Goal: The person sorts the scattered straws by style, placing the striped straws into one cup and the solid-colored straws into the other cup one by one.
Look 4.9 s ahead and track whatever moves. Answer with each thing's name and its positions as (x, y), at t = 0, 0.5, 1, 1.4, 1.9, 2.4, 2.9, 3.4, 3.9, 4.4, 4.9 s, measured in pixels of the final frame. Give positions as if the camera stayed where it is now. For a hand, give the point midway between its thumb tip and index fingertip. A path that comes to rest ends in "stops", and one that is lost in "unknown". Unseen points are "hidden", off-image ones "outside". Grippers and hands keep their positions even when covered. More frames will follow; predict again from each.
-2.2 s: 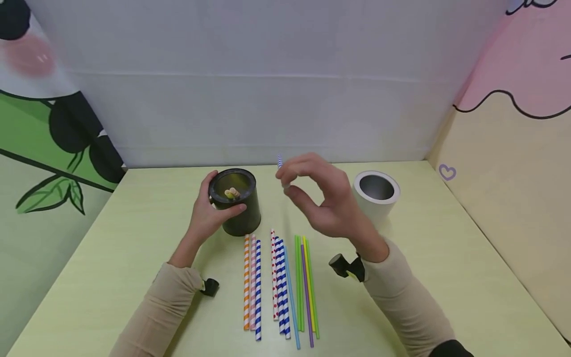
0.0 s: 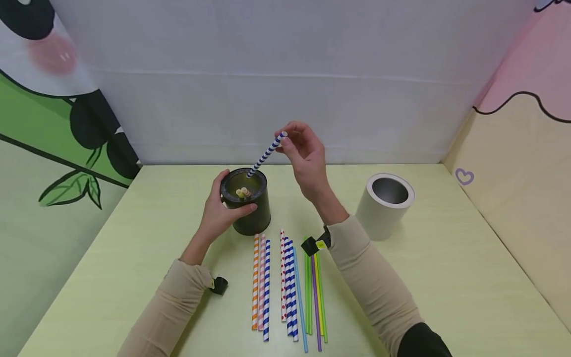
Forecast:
blue and white striped straw: (267, 154) (261, 169) (257, 180) stops
right hand: (274, 136) (267, 147) (257, 159) (254, 167) (257, 170) (267, 168) (294, 168) (303, 172) (293, 201) (279, 240) (276, 260)

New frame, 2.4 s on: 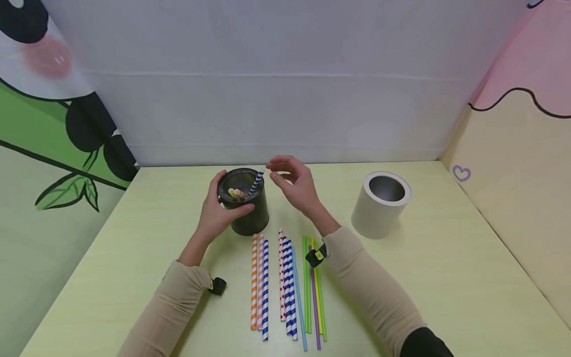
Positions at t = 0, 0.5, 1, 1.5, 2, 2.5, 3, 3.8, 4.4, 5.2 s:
right hand: (263, 168) (290, 167) (299, 171) (290, 201) (277, 240) (274, 259) (270, 285) (265, 305) (262, 311) (267, 315)

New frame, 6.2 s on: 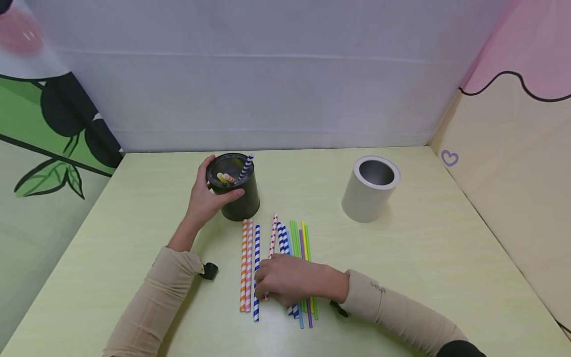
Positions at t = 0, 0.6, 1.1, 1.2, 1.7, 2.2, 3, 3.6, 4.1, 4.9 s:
white straw with red pattern: (271, 255) (272, 240) (284, 210) (287, 202) (287, 181) (283, 166) (260, 162) (251, 170) (242, 174) (239, 178)
right hand: (254, 298) (254, 282) (264, 248) (265, 241) (269, 214) (272, 192) (266, 171) (253, 173) (242, 169) (233, 175)

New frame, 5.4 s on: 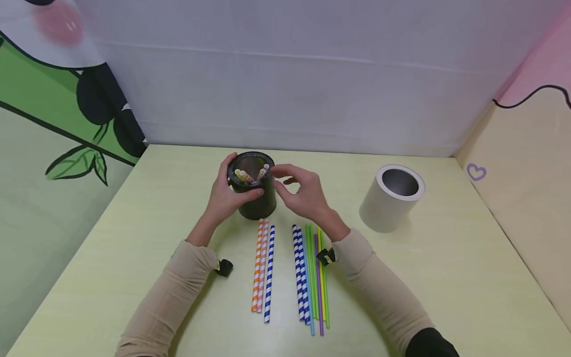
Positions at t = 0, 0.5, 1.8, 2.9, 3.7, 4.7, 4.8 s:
blue and white striped straw: (298, 272) (298, 272) (299, 276) (309, 227) (315, 162) (284, 129) (280, 132)
right hand: (265, 177) (279, 217) (289, 264) (296, 214) (291, 169) (269, 141) (266, 142)

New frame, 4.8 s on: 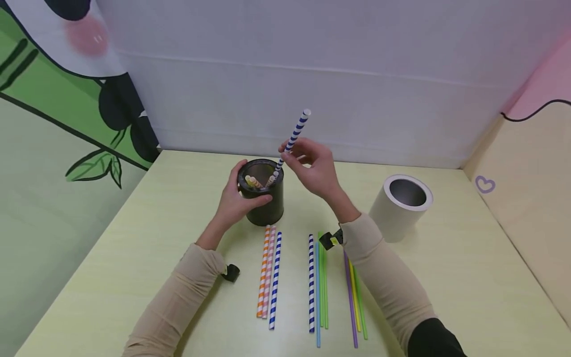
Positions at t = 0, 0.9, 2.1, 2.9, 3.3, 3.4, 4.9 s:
blue and white striped straw: (290, 145) (284, 163) (265, 162) (270, 170) (270, 170) (271, 169) (268, 181)
right hand: (276, 153) (271, 170) (261, 174) (261, 175) (261, 176) (261, 176) (275, 167)

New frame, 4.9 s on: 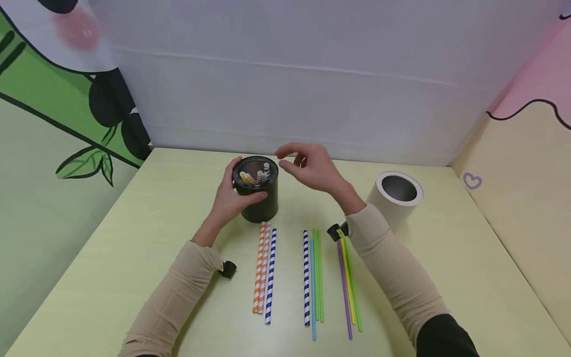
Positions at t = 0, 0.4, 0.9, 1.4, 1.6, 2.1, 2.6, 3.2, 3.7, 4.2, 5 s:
blue and white striped straw: (306, 278) (306, 278) (306, 278) (306, 278) (306, 278) (306, 278) (306, 278) (301, 281) (298, 281) (297, 273) (301, 241)
right hand: (272, 161) (301, 170) (324, 175) (306, 205) (301, 220) (294, 257) (291, 292) (286, 305) (284, 306) (281, 298) (286, 269)

